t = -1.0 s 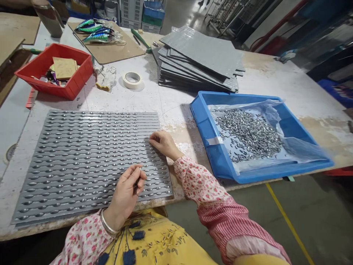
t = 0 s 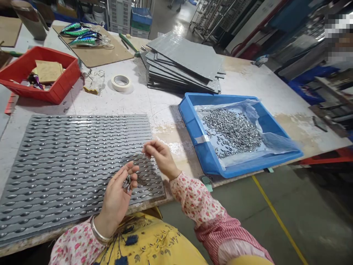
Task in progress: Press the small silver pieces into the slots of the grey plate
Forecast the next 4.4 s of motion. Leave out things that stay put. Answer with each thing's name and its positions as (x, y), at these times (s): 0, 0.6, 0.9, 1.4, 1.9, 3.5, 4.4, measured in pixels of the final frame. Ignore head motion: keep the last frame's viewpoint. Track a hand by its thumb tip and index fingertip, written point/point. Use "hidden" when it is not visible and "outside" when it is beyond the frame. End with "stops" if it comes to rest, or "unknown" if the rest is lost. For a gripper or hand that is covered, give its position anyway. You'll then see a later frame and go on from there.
handful of small silver pieces: (127, 183) (129, 185) (128, 190) (125, 189) (122, 187) hidden (121, 185)
small silver piece: (144, 152) (149, 142) hidden hidden hidden hidden hidden
left hand: (132, 170)/(133, 165) (133, 173)/(137, 168) (133, 173)/(135, 171) (130, 172)/(134, 172) (126, 173)/(131, 171) unknown
right hand: (146, 148)/(143, 149) (150, 142)/(150, 143) (141, 154)/(144, 156) (132, 168)/(133, 169) (135, 140)/(133, 141) (127, 160)/(126, 159) (140, 140)/(139, 141)

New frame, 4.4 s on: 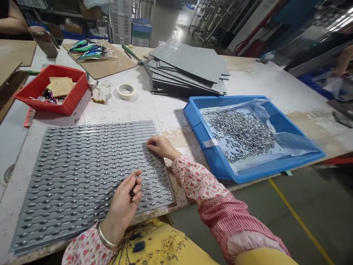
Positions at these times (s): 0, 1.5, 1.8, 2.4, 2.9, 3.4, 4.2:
small silver piece: hidden hidden hidden hidden (136, 172) (140, 143) hidden
right hand: (147, 147)/(146, 147) (156, 145)/(156, 146) (155, 144)/(158, 144) (139, 146)/(141, 147) (137, 174)/(138, 171) (141, 143)/(139, 144) (140, 176)/(140, 174)

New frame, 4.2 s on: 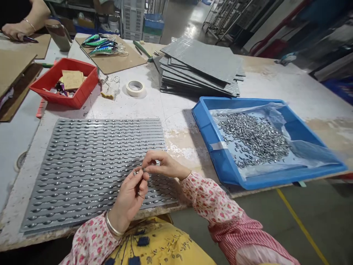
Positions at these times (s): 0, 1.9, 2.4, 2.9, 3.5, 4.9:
right hand: (146, 171)/(145, 170) (164, 137)/(162, 138) (167, 133)/(169, 134) (168, 137)/(168, 139) (161, 137)/(162, 138) (147, 137)/(143, 137)

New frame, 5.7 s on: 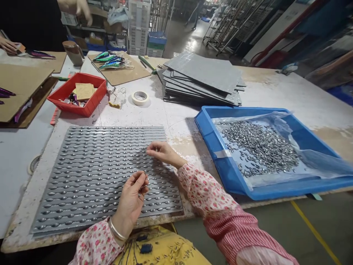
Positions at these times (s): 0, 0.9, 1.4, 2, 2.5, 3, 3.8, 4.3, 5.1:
small silver piece: hidden hidden hidden hidden hidden hidden (157, 146) (148, 141) hidden
right hand: (146, 153)/(147, 154) (154, 142)/(154, 143) (150, 158)/(150, 156) (164, 145)/(163, 146) (164, 141)/(165, 143) (155, 157)/(154, 160) (157, 144)/(157, 146) (149, 141)/(148, 142) (149, 157)/(150, 160)

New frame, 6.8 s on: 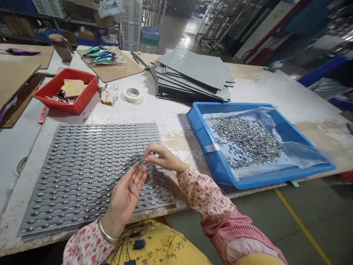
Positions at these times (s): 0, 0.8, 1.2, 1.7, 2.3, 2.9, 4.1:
handful of small silver pieces: (133, 185) (133, 186) (134, 181) (131, 182) (130, 177) (133, 178) (129, 169)
small silver piece: (145, 160) (156, 137) hidden hidden hidden hidden hidden
left hand: (132, 172)/(137, 165) (134, 172)/(138, 168) (126, 165)/(137, 158) (125, 165)/(134, 156) (127, 168)/(133, 163) (130, 171)/(135, 166) (122, 168)/(128, 162)
right hand: (146, 158)/(147, 160) (157, 137)/(160, 139) (139, 173)/(138, 170) (132, 174)/(134, 172) (141, 134)/(144, 135) (147, 135)/(148, 135) (156, 130)/(156, 131)

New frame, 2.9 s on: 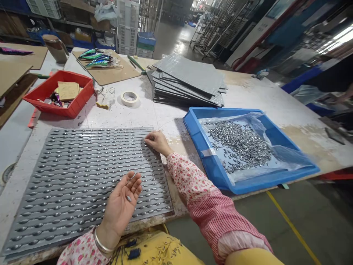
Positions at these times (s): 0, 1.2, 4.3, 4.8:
handful of small silver pieces: (130, 186) (126, 177) hidden hidden
handful of small silver pieces: hidden hidden (251, 145) (203, 166)
left hand: (127, 179)/(132, 173) (118, 176)/(125, 170) unknown
right hand: (144, 140)/(145, 141) (154, 136)/(153, 136) (261, 133)/(254, 133) unknown

